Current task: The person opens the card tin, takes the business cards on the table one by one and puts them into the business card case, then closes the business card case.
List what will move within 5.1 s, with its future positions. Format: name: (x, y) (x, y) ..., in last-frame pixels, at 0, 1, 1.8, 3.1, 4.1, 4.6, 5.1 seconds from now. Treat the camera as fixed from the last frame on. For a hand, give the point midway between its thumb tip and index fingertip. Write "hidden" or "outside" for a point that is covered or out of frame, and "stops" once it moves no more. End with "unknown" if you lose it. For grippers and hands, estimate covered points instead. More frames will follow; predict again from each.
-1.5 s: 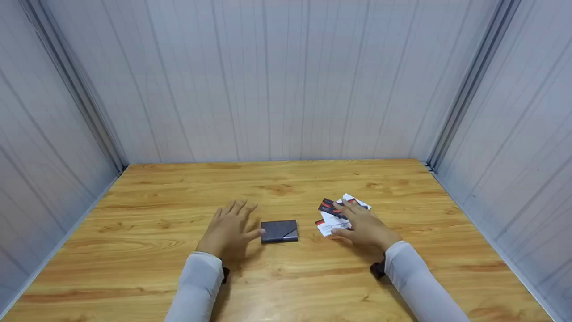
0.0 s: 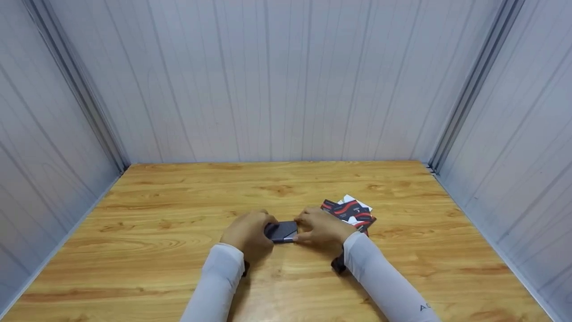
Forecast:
left hand: (271, 233) (272, 234) (271, 223) (262, 206) (270, 226) stops

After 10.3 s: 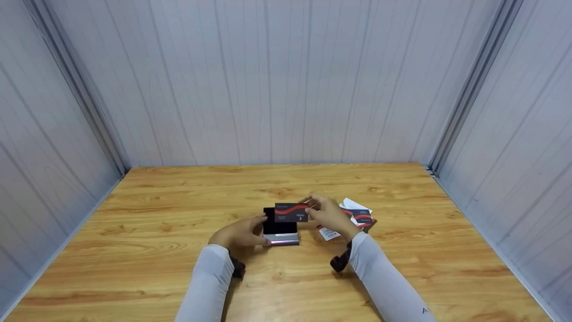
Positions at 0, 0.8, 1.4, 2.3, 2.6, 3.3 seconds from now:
dark business card with red wave: (291, 212) (280, 220) (281, 225) (280, 229) stops
right hand: (299, 205) (288, 211) (288, 218) (287, 225) stops

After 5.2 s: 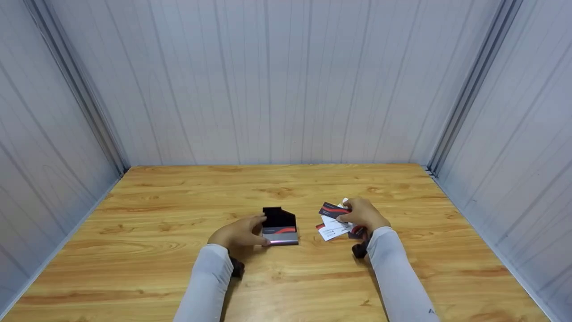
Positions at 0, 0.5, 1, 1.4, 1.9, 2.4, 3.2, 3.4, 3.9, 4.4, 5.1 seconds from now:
dark business card with red wave: (333, 212) (334, 212) (333, 210) (333, 210) (332, 209) (324, 209) (293, 214) (286, 216) (279, 222) (280, 225) (280, 229)
right hand: (337, 210) (337, 211) (335, 209) (335, 207) (335, 203) (326, 201) (297, 206) (291, 207) (286, 212) (286, 217) (287, 224)

